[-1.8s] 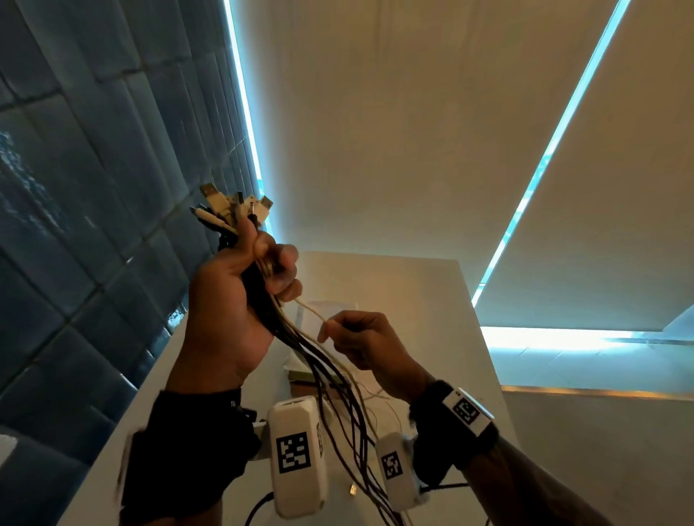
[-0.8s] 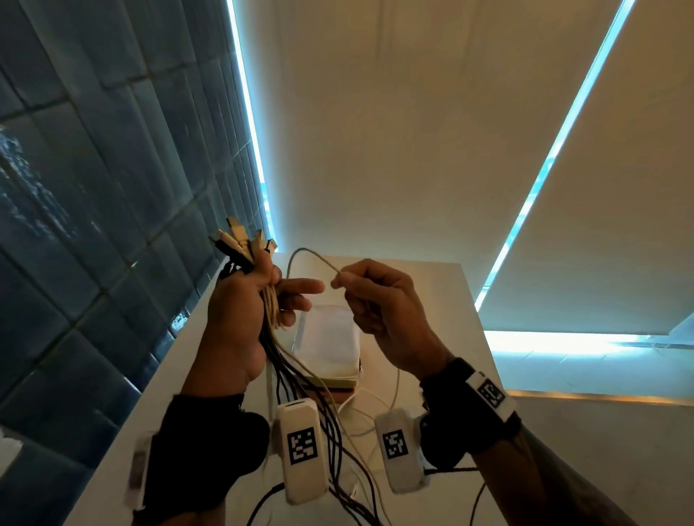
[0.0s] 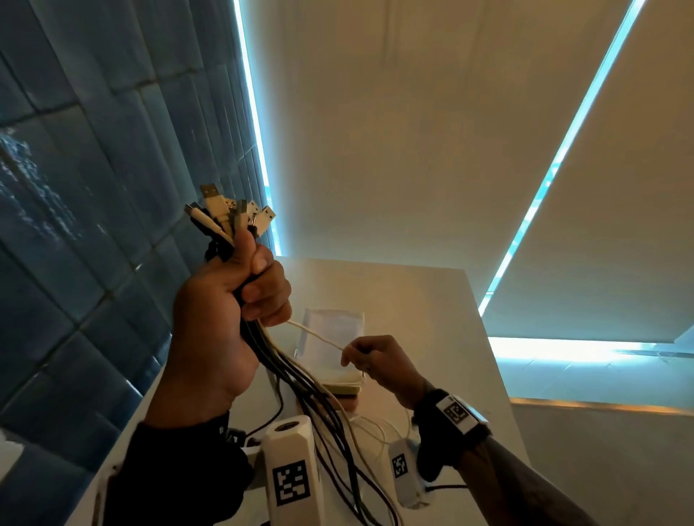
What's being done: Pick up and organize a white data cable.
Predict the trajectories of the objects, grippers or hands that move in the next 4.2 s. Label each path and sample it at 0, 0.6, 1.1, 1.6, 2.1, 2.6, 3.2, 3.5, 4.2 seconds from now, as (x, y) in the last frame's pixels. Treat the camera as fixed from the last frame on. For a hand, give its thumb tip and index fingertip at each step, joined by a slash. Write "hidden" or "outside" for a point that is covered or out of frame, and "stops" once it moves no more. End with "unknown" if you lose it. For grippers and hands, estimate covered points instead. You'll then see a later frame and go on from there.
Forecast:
bundle of black and white data cables: (258, 331) (276, 333) (270, 313) (248, 323) (289, 332) (285, 319) (270, 320) (305, 330) (299, 310)
left hand: (243, 230)/(257, 273) (272, 245)/(284, 277) (246, 224)/(266, 260) (229, 220)/(245, 265) (283, 247)/(298, 275) (269, 223)/(287, 261) (259, 223)/(271, 264) (300, 239)/(311, 276) (284, 213)/(298, 250)
right hand: (348, 348)/(343, 364) (359, 295)/(352, 300) (345, 323)/(337, 337) (368, 362)/(361, 373) (367, 285)/(361, 291) (362, 333)/(353, 347) (388, 377)/(382, 389) (410, 300)/(404, 306) (397, 360)/(392, 377)

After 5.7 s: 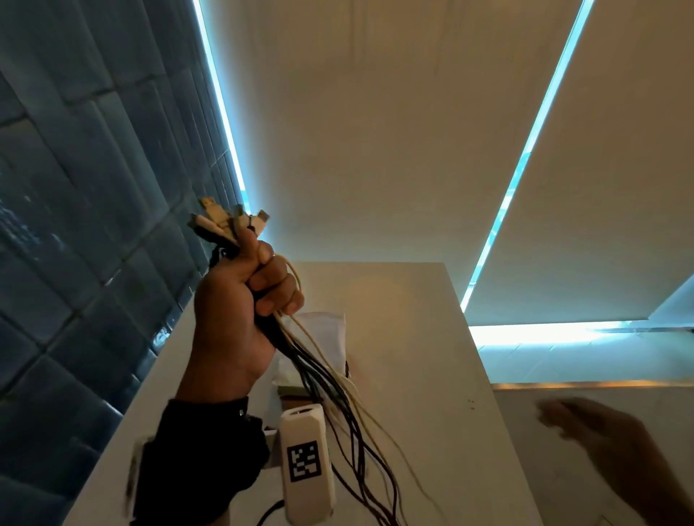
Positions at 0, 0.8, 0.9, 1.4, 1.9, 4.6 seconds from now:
bundle of black and white data cables: hidden (258, 323) hidden hidden hidden (334, 321)

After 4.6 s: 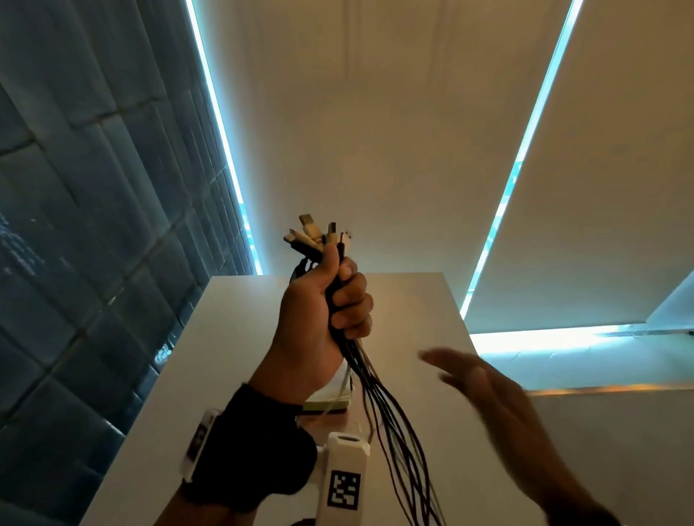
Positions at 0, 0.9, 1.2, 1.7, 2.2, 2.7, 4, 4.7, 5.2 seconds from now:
bundle of black and white data cables: (343, 336) (327, 374) (364, 376) (375, 366) (343, 333) (345, 331) (304, 353) (341, 339) (324, 339)
left hand: (330, 245)/(345, 278) (324, 300)/(335, 326) (391, 342)/(402, 357) (407, 370)/(402, 381) (348, 303)/(331, 347) (377, 299)/(376, 337) (318, 286)/(304, 320) (378, 348)/(381, 330) (358, 326)/(346, 340)
right hand: (473, 354)/(427, 343) (440, 340)/(438, 360) (401, 292)/(403, 309) (394, 300)/(396, 317) (427, 317)/(414, 352) (363, 347)/(358, 335) (366, 410)/(384, 444) (363, 308)/(374, 280) (400, 304)/(406, 327)

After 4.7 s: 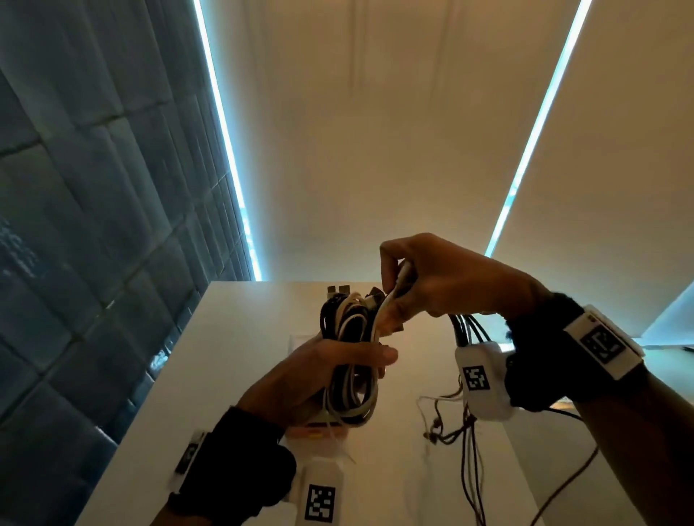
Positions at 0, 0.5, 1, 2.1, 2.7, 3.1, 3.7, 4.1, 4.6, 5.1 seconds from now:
bundle of black and white data cables: (352, 352) (335, 352) (357, 361) (319, 334) (308, 365) (348, 362) (358, 360) (309, 349) (315, 329) (299, 327)
left hand: (392, 363)/(392, 344) (372, 341)/(357, 354) (371, 324)/(379, 359) (315, 258)/(313, 288) (340, 311)/(327, 331) (390, 376)/(398, 355) (397, 360)/(398, 357) (328, 301)/(329, 332) (349, 301)/(346, 326) (327, 306)/(306, 306)
right hand: (376, 321)/(388, 293) (413, 318)/(418, 342) (397, 278)/(386, 283) (358, 351)/(330, 363) (385, 390)/(406, 415) (372, 345)/(383, 326) (390, 329)/(407, 321) (433, 330)/(416, 340) (331, 364)/(323, 325) (382, 384)/(356, 383)

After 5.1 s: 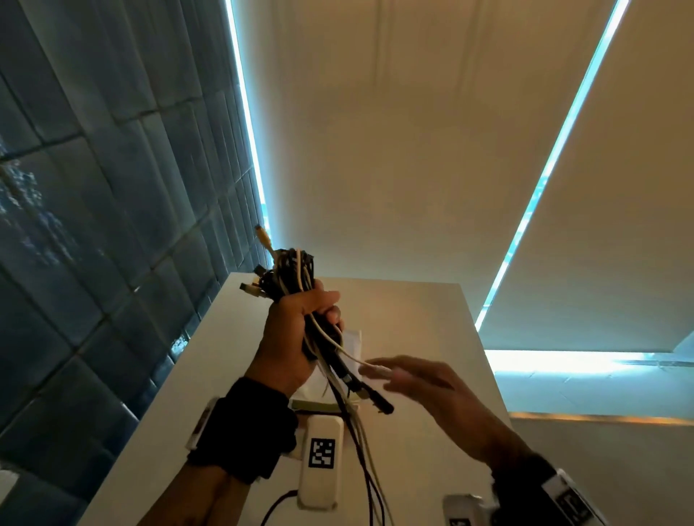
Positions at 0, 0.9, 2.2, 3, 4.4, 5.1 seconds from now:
bundle of black and white data cables: (309, 314) (322, 322) (313, 323) (317, 322) (335, 347) (309, 333)
left hand: (337, 296)/(317, 294) (351, 293)/(333, 304) (350, 335)/(347, 310) (310, 289)/(352, 297) (362, 360)/(368, 336) (338, 325)/(349, 315)
right hand: (388, 374)/(362, 372) (348, 376)/(347, 413) (397, 307)/(399, 326) (330, 320)/(327, 326) (372, 324)/(384, 332) (400, 308)/(412, 338)

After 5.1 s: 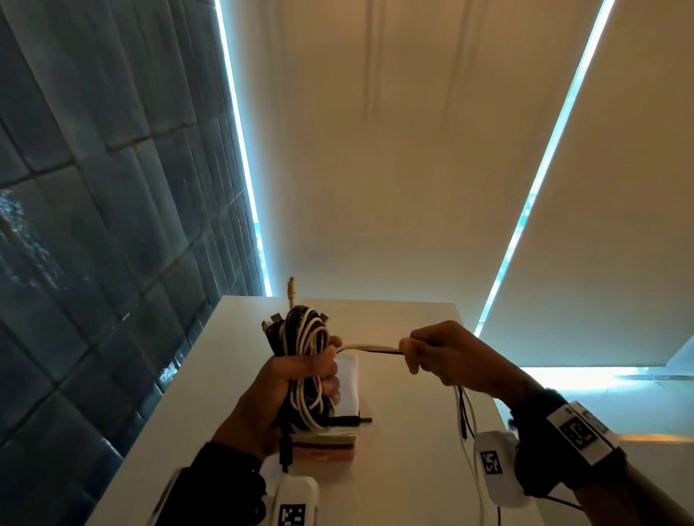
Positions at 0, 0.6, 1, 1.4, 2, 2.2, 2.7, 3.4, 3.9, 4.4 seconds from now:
bundle of black and white data cables: (306, 367) (328, 382) (312, 370) (287, 351) (328, 372) (325, 369) (312, 379) (309, 360) (277, 341) (333, 384)
left hand: (337, 360)/(347, 346) (337, 336)/(362, 348) (325, 337)/(346, 338) (311, 335)/(300, 321) (358, 371)/(364, 344) (356, 371)/(369, 346) (347, 394)/(353, 367) (336, 332)/(350, 343) (299, 321)/(287, 321) (361, 389)/(368, 380)
right hand: (400, 337)/(413, 368) (328, 327)/(334, 343) (317, 383)/(312, 373) (331, 378)/(333, 386) (360, 397)/(362, 399) (359, 385)/(363, 368) (399, 336)/(407, 351) (312, 379)/(316, 376) (335, 424)/(318, 433) (373, 367)/(380, 375)

